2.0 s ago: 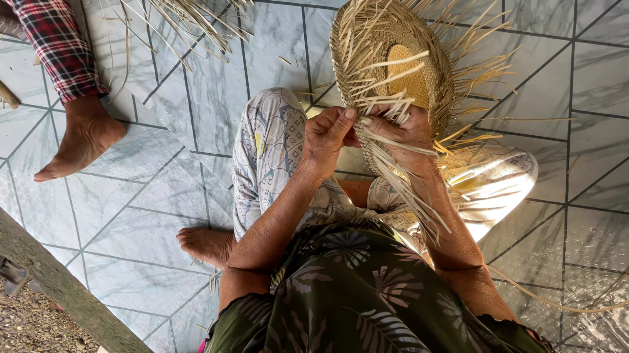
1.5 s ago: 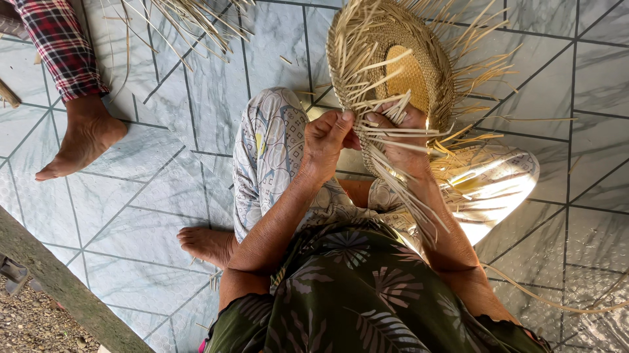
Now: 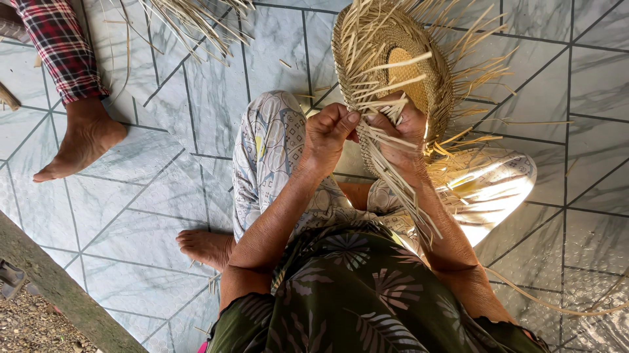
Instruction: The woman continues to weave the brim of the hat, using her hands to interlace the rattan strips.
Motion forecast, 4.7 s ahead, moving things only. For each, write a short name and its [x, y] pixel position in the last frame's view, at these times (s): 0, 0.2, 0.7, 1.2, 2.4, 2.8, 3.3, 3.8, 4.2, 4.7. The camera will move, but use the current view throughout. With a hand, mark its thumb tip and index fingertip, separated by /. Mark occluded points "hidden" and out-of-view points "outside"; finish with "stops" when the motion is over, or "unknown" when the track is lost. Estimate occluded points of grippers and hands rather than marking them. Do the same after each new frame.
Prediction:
partly woven straw hat: [392, 74] [391, 72] [381, 63] [382, 63] [385, 66] stops
left hand: [357, 114]/[355, 128] [354, 116]/[354, 128] [361, 127]/[348, 136] [351, 115]/[349, 133] [351, 115]/[343, 139] [361, 127]/[357, 135] [353, 118]/[353, 136] stops
right hand: [372, 114]/[378, 112] [362, 110]/[371, 107] [369, 111]/[372, 113] [360, 116]/[366, 114] [351, 117]/[363, 112] [368, 106]/[378, 98] [368, 126]/[376, 118] [374, 120]/[382, 115] [357, 125]/[369, 116] [364, 115]/[375, 114]

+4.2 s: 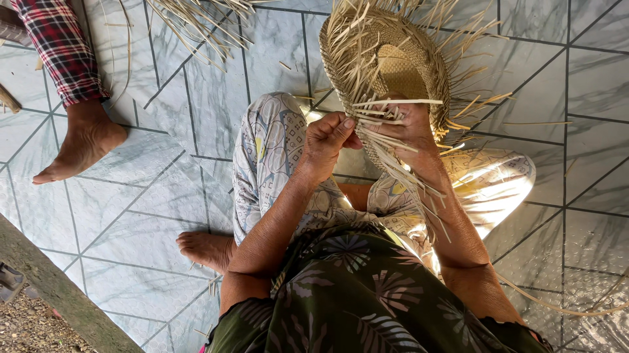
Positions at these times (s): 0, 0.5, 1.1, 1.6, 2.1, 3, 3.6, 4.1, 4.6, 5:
left hand: [349, 120]/[353, 135] [353, 121]/[356, 139] [352, 119]/[357, 133] [348, 120]/[354, 137] [353, 119]/[352, 130] [350, 118]/[356, 129] [351, 122]/[357, 134] [355, 120]/[354, 131] [345, 115]/[348, 129] [352, 118]/[353, 122]
right hand: [357, 126]/[369, 117] [363, 117]/[374, 115] [360, 123]/[371, 114] [373, 126]/[378, 119] [363, 123]/[371, 115] [361, 124]/[368, 120] [369, 129]/[371, 124] [364, 118]/[370, 116] [358, 116]/[360, 115] [365, 121]/[370, 117]

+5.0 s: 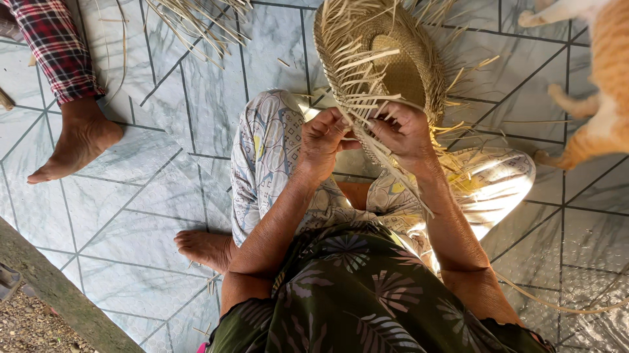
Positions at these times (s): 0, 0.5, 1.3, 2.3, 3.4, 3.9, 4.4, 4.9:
left hand: [351, 117]/[352, 122] [352, 121]/[346, 130] [349, 119]/[351, 133] [350, 118]/[353, 129] [343, 118]/[351, 133] [355, 122]/[353, 134] [354, 125]/[351, 147] [358, 120]/[356, 138]
right hand: [364, 121]/[369, 116] [360, 116]/[367, 116] [360, 124]/[368, 122] [359, 123]/[364, 117] [374, 133]/[387, 120] [371, 118]/[385, 112] [380, 131]/[384, 120] [363, 121]/[370, 116]

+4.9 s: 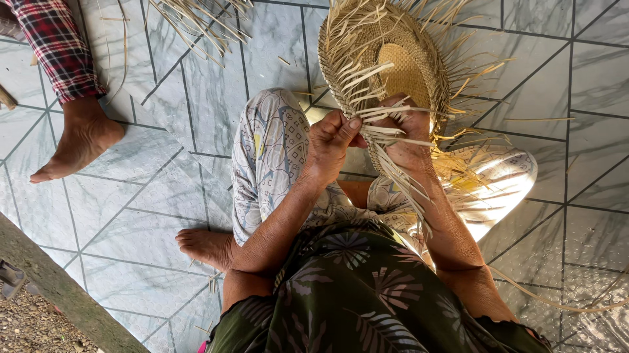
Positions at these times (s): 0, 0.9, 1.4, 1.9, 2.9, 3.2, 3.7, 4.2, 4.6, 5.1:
left hand: [358, 118]/[356, 136] [354, 119]/[350, 137] [370, 135]/[363, 131] [357, 117]/[357, 128] [353, 120]/[356, 131] [354, 116]/[358, 127] [358, 122]/[359, 135] [358, 114]/[357, 130] [360, 119]/[357, 132] [351, 118]/[358, 127]
right hand: [363, 119]/[371, 114] [380, 113]/[382, 112] [378, 117]/[382, 111] [371, 124]/[378, 119] [376, 128]/[381, 121] [369, 125]/[376, 120] [375, 120]/[385, 114] [368, 117]/[375, 113] [371, 108]/[383, 110] [375, 122]/[378, 114]

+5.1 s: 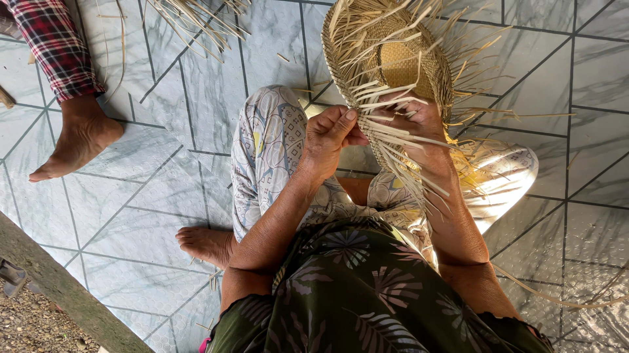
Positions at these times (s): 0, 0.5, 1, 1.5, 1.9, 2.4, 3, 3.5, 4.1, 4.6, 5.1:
left hand: [350, 114]/[358, 124] [355, 115]/[355, 130] [350, 113]/[354, 127] [353, 114]/[355, 131] [363, 131]/[360, 129] [354, 121]/[355, 128] [360, 115]/[357, 131] [353, 116]/[355, 131] [360, 116]/[358, 130] [389, 139]/[374, 97] [356, 114]/[354, 112]
right hand: [374, 119]/[377, 110] [370, 108]/[380, 105] [371, 116]/[376, 111] [369, 112]/[379, 105] [375, 110]/[391, 98] [376, 119]/[384, 101] [370, 114]/[382, 107] [387, 121]/[391, 107] [372, 104]/[383, 101] [370, 115]/[377, 110] [378, 124]/[383, 105]

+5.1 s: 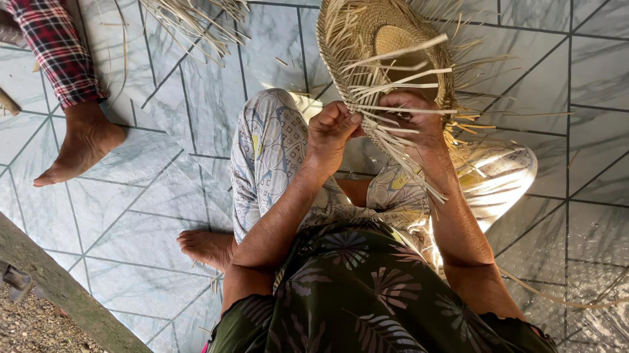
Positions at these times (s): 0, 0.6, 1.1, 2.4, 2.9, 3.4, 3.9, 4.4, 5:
left hand: [354, 116]/[352, 114] [356, 109]/[354, 116] [356, 112]/[353, 130] [358, 109]/[356, 123] [353, 107]/[355, 122] [361, 111]/[357, 122] [355, 106]/[358, 120] [360, 111]/[360, 126] [358, 107]/[358, 119]
right hand: [376, 125]/[381, 106] [370, 108]/[379, 100] [382, 112]/[387, 102] [380, 122]/[382, 114] [373, 116]/[375, 110] [369, 103]/[379, 105] [366, 111]/[375, 104] [374, 103]/[387, 103] [362, 110]/[372, 105]

